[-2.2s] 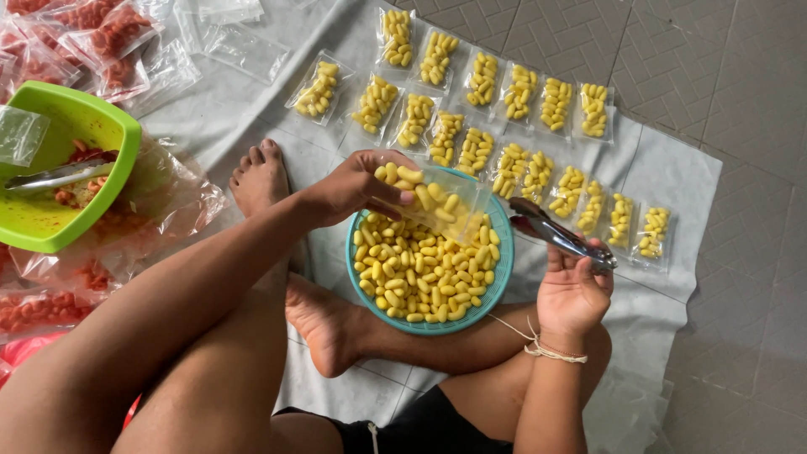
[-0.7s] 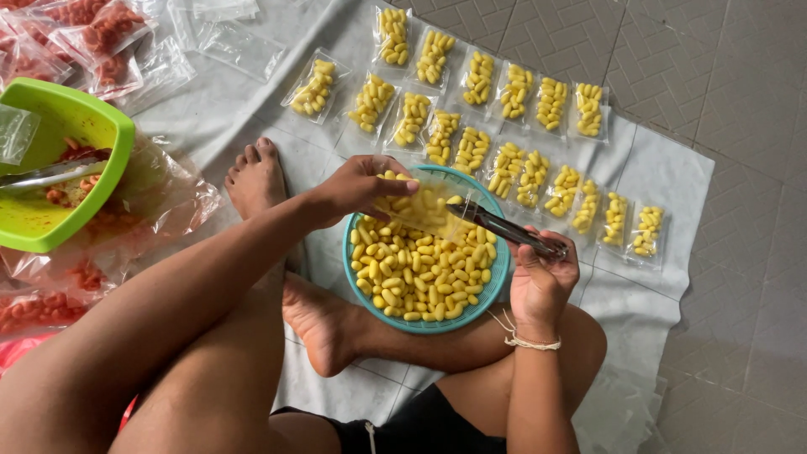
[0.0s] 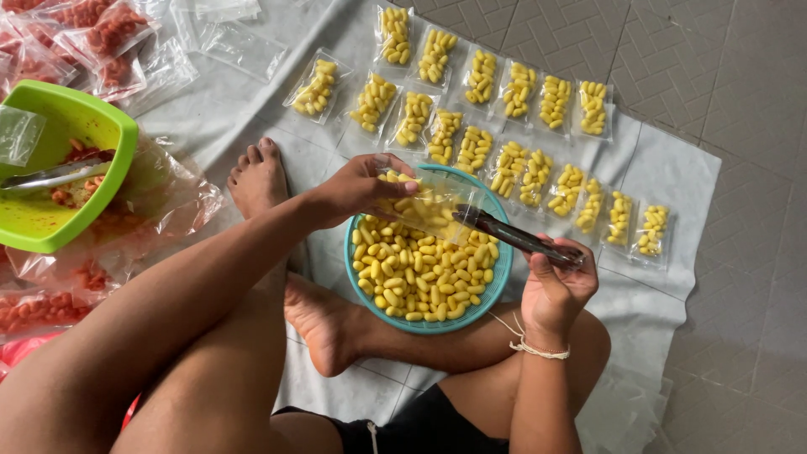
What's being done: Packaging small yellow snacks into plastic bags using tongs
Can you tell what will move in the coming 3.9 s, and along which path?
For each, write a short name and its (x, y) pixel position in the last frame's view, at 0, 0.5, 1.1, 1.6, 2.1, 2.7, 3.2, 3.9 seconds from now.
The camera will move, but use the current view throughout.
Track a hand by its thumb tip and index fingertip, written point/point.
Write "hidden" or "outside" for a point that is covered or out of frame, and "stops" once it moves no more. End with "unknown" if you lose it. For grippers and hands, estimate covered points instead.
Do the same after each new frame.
metal tongs: (518, 237) (590, 232) (539, 245) (533, 239) (527, 235) (497, 243) (520, 244) (487, 243)
clear bag of yellow snacks: (426, 203) (427, 199) (421, 193) (420, 196) (426, 211) (411, 252) (422, 247) (422, 215)
left hand: (417, 186)/(413, 177) (416, 179)/(413, 170) (409, 167)/(407, 159) (410, 170)/(408, 159) (420, 201)/(422, 187) (420, 253)/(429, 232) (419, 244)/(427, 226) (427, 211)/(430, 203)
right hand: (539, 255)/(560, 245) (611, 250)/(631, 249) (554, 254)/(582, 242) (554, 252)/(578, 242) (553, 252)/(570, 241) (520, 258)/(545, 242) (542, 258)/(563, 238) (478, 249)/(503, 236)

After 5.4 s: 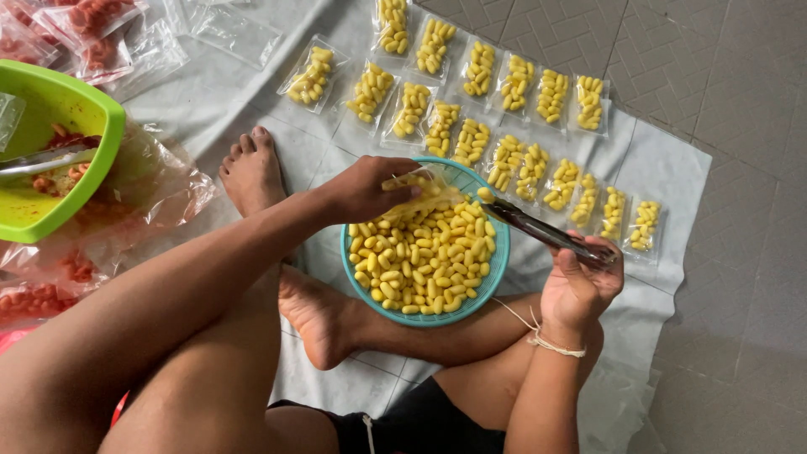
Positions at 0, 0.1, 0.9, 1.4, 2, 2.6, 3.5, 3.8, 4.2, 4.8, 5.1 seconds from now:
metal tongs: (549, 233) (544, 233) (525, 235) (504, 233) (506, 236) (459, 252) hidden hidden hidden (448, 252) (448, 252)
clear bag of yellow snacks: (422, 197) (425, 197) (428, 210) (424, 212) (428, 213) (423, 224) (428, 242) (437, 248) (438, 253) (619, 164) (674, 124)
left hand: (425, 188)/(432, 175) (426, 189)/(432, 178) (426, 206)/(439, 191) (444, 215)/(455, 198) (446, 205)/(447, 200) (445, 193)/(442, 199) (440, 209)/(438, 210) (450, 221)/(443, 222) (450, 234)/(441, 236) (332, 169)/(319, 139) (291, 221)/(263, 175)
right hand: (566, 248)/(590, 243) (562, 248)/(588, 243) (533, 252)/(572, 239) (501, 247)/(537, 236) (502, 246)/(541, 236) (456, 249)/(469, 233) (466, 238)/(462, 249) (455, 238)/(455, 245) (454, 243)/(451, 250) (660, 179)/(656, 178) (694, 145)/(689, 144)

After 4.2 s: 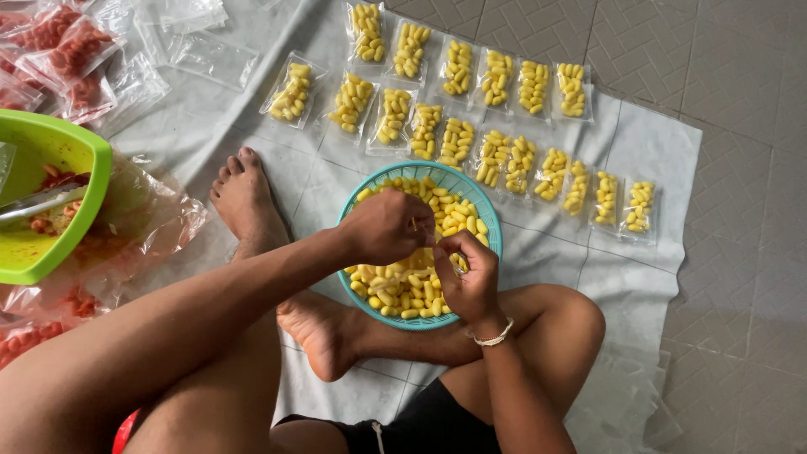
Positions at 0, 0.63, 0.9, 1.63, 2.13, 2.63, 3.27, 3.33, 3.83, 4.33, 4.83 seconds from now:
clear bag of yellow snacks: (422, 257) (636, 94) (687, 26) outside (668, 80) stops
clear bag of yellow snacks: (571, 91) (571, 91) (571, 91) (571, 91) (580, 73) (582, 60) (597, 71) stops
left hand: (434, 237)/(425, 240) (311, 184)/(298, 155) (280, 237)/(249, 195) (286, 215)/(274, 187) (290, 217)/(282, 192) (290, 215)/(284, 190) (253, 184)/(202, 133) (242, 177)/(188, 131) (217, 161)/(229, 139) (162, 182)/(239, 190) (424, 171)/(437, 155)
right hand: (440, 246)/(438, 252) (643, 161)/(639, 160) (677, 123)/(671, 122) (599, 133)/(598, 110) (555, 126)/(569, 98) (556, 117)/(572, 86) (516, 155)/(543, 116) (519, 158)/(547, 125) (528, 271)/(546, 225) (551, 238)/(560, 241) (537, 171)/(530, 174)

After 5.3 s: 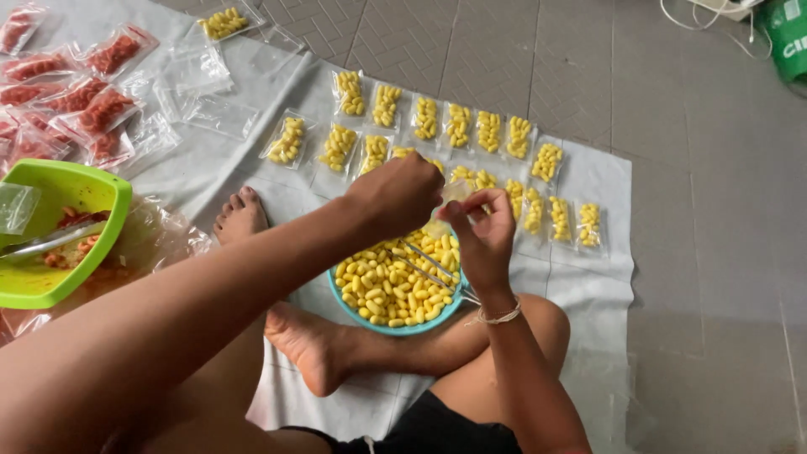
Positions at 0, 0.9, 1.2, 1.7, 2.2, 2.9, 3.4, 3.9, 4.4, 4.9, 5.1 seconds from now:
metal tongs: (429, 267) (429, 267) (429, 267) (429, 267) (436, 273) (447, 282) (437, 309) (440, 267) (480, 240) (454, 243) (468, 237)
small clear plastic bag: (451, 202) (397, 232) (386, 246) (428, 265) (408, 273) (394, 285) (352, 295) (427, 253) (384, 243) (368, 275) (364, 277)
left hand: (429, 204)/(418, 207) (406, 279)/(407, 271) (412, 278)/(392, 285) (412, 314)/(435, 221) (429, 293)/(408, 255) (410, 301)/(392, 260) (428, 317)/(428, 282) (422, 295)/(411, 229) (385, 273)/(395, 226) (370, 223)/(400, 237) (367, 222)/(401, 254)
right hand: (450, 201)/(466, 204) (412, 269)/(410, 255) (408, 273)/(408, 265) (442, 265)/(440, 264) (420, 307)/(432, 290) (450, 295)/(443, 276) (428, 338)/(419, 257) (449, 273)/(457, 249) (503, 225)/(511, 222) (457, 243)/(469, 231) (481, 232)/(496, 220)

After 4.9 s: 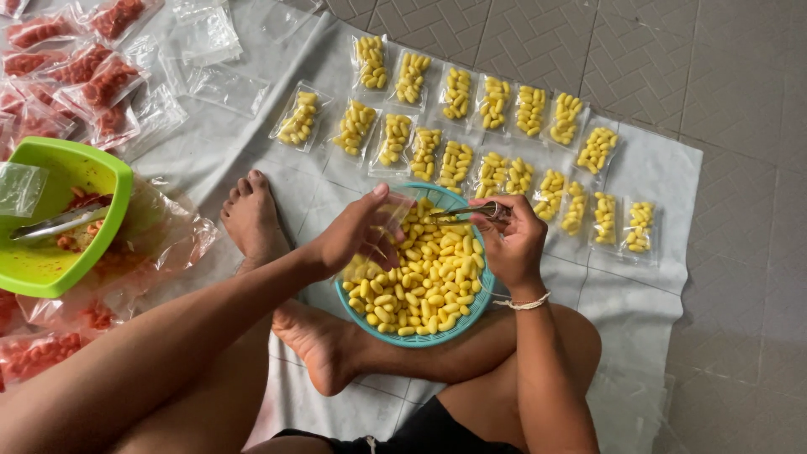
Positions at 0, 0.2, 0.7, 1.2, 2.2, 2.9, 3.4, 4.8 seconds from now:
metal tongs: (469, 213) (483, 208) (496, 210) (495, 215) (498, 198) (486, 186) (458, 207) (458, 224)
small clear plastic bag: (378, 240) (374, 241) (396, 256) (395, 266) (417, 175) (409, 148) (420, 207) (376, 201)
left hand: (384, 185)/(413, 204) (381, 183)/(414, 221) (406, 209)/(423, 259) (414, 211)/(428, 273) (381, 160)/(381, 153) (377, 162)/(349, 151) (395, 217)/(407, 171) (374, 219)/(403, 186)
right hand: (471, 213)/(485, 202) (498, 203)/(514, 193) (547, 199)/(537, 194) (547, 201)/(533, 194) (548, 196)/(537, 193) (533, 188)/(524, 189) (502, 201)/(501, 200) (456, 228)/(471, 210)

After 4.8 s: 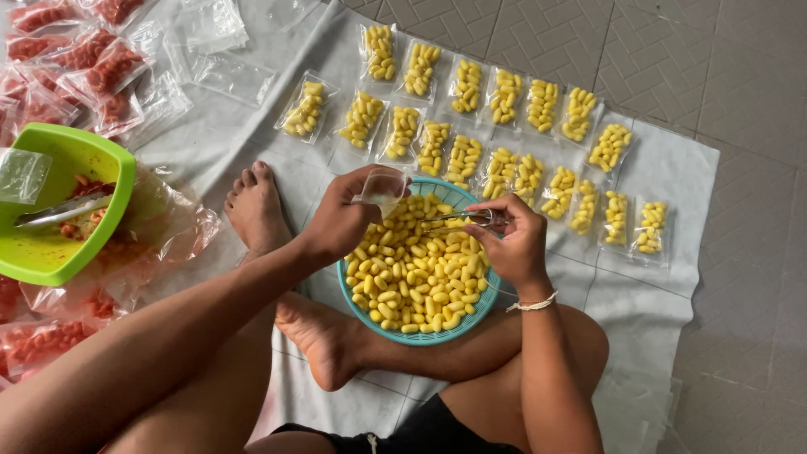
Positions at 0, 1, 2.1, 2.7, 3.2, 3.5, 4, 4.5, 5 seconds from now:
metal tongs: (464, 221) (477, 231) (504, 206) (480, 218) (463, 217) (486, 210) (517, 206) (462, 232) (473, 228)
small clear plastic bag: (380, 195) (387, 273) (388, 261) (375, 225) (374, 234) (370, 236) (383, 261) (388, 275) (381, 277)
left hand: (378, 214)/(408, 181) (423, 232)/(432, 268) (412, 248)/(439, 247) (403, 214)/(408, 200) (405, 208)/(417, 201) (399, 198)/(412, 200) (416, 254)/(423, 248) (432, 247)/(442, 261) (430, 253)/(430, 270)
right hand: (462, 225)/(478, 207) (513, 228)/(517, 206) (553, 201)/(552, 192) (483, 217)/(506, 200) (461, 219)/(481, 202) (486, 211)/(506, 195) (564, 201)/(569, 192) (485, 229)/(492, 209) (515, 219)/(518, 199)

